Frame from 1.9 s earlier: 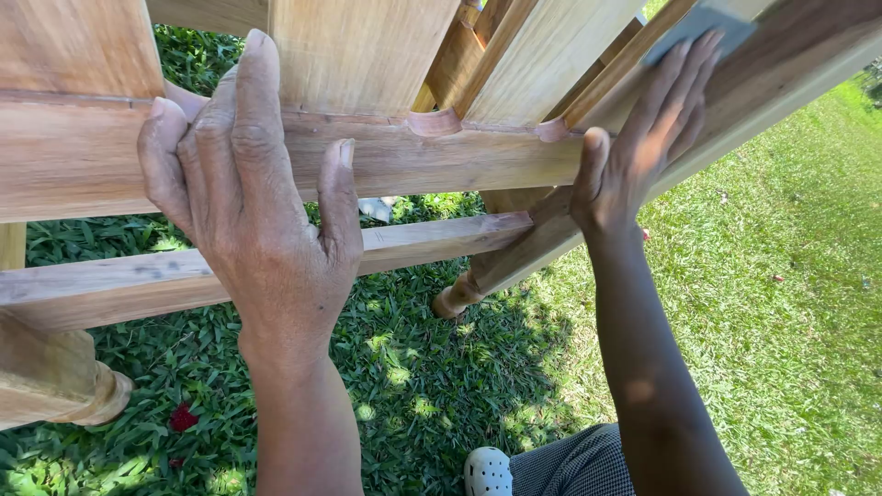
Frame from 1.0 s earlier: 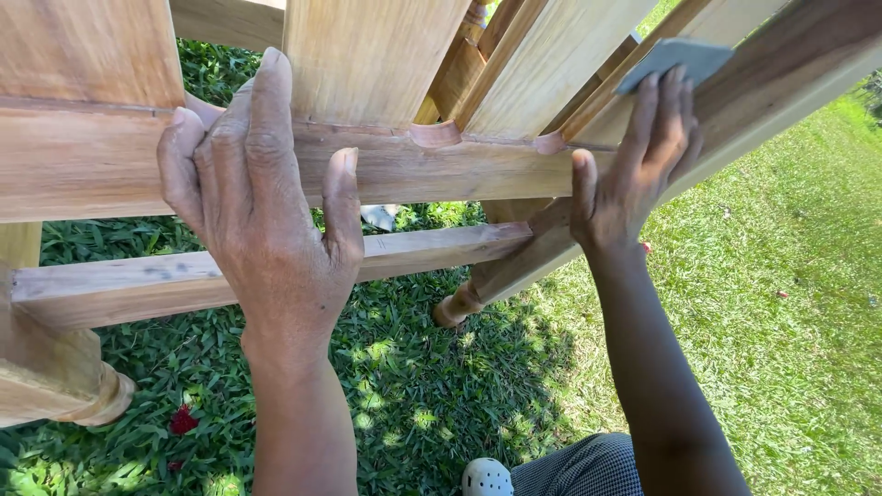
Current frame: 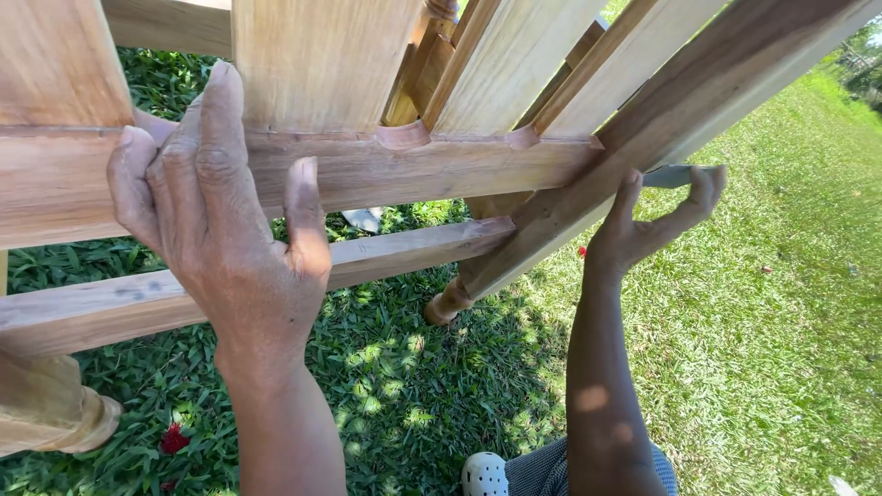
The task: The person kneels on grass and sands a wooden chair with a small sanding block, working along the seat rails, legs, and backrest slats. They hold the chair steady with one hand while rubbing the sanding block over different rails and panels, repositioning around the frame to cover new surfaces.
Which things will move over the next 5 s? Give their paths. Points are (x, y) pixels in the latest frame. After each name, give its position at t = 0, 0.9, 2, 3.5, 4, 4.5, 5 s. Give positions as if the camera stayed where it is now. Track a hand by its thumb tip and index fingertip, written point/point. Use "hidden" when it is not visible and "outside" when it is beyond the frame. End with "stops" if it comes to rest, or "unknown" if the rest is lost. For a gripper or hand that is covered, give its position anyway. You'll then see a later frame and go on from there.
small grey sanding block: (671, 176) (617, 197) (636, 167) hidden hidden (561, 238) (537, 246)
left hand: (303, 184)/(220, 96) (317, 175)/(237, 103) (324, 178)/(260, 107) (309, 187)/(283, 140) (321, 179)/(295, 139) (326, 192)/(282, 138) unknown
right hand: (635, 171)/(695, 175) (582, 216)/(650, 188) (602, 187)/(673, 161) (629, 168)/(692, 156) (540, 247)/(534, 228) (595, 238)/(575, 219) (583, 252)/(530, 245)

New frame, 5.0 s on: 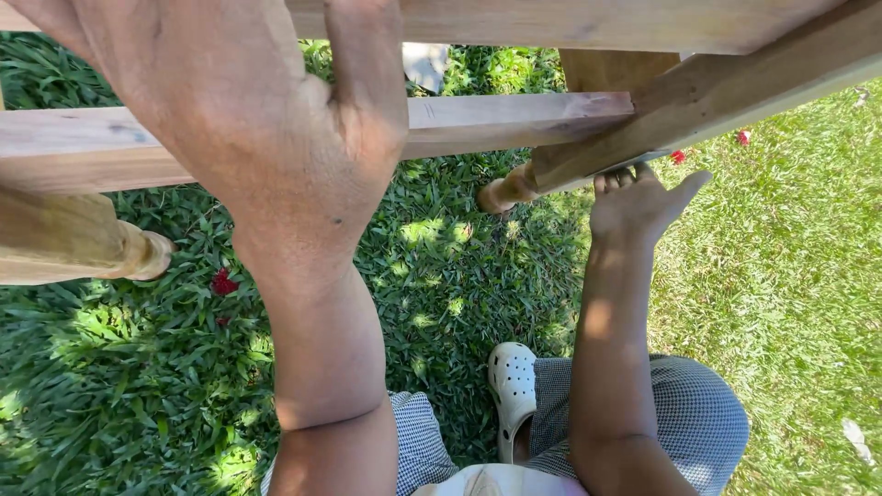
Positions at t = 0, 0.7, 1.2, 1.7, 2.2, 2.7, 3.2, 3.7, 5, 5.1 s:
small grey sanding block: (631, 163) (866, 55) (685, 130) outside outside outside outside outside outside outside
right hand: (698, 180)/(620, 160) outside/(880, 7) (699, 130)/(734, 119) (865, 45)/outside outside outside (875, 48)/outside (856, 75)/outside outside outside

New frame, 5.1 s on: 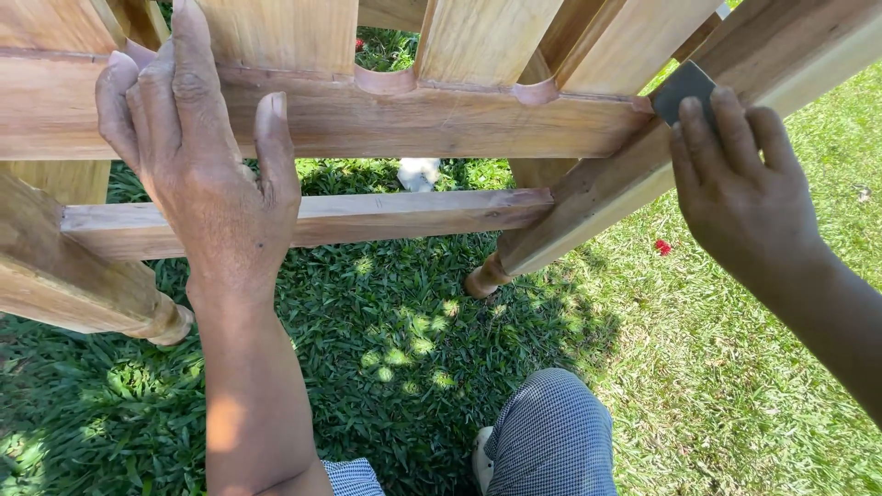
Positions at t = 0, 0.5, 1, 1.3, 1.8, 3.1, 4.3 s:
small grey sanding block: (688, 99) (614, 199) (566, 185) (577, 176) (575, 184) (597, 184) (612, 204)
left hand: (268, 127)/(183, 31) (478, 204)/(478, 180) (564, 226)/(565, 189) (575, 226)/(572, 181) (603, 234)/(570, 179) (637, 256)/(590, 188) (645, 255)/(590, 186)
right hand: (695, 154)/(687, 117) (613, 255)/(609, 225) (559, 222)/(573, 194) (567, 227)/(586, 195) (523, 386)/(512, 381) (501, 433)/(490, 409) (507, 427)/(495, 413)

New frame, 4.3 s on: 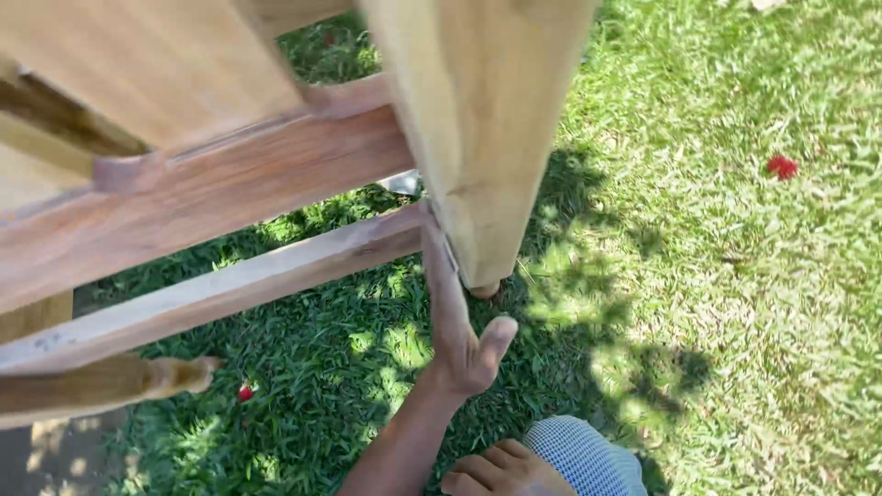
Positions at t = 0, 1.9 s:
small grey sanding block: (445, 241) (417, 273)
left hand: (503, 314)/(423, 216) (431, 310)/(407, 275)
right hand: outside/(454, 480) (524, 119)/(538, 107)

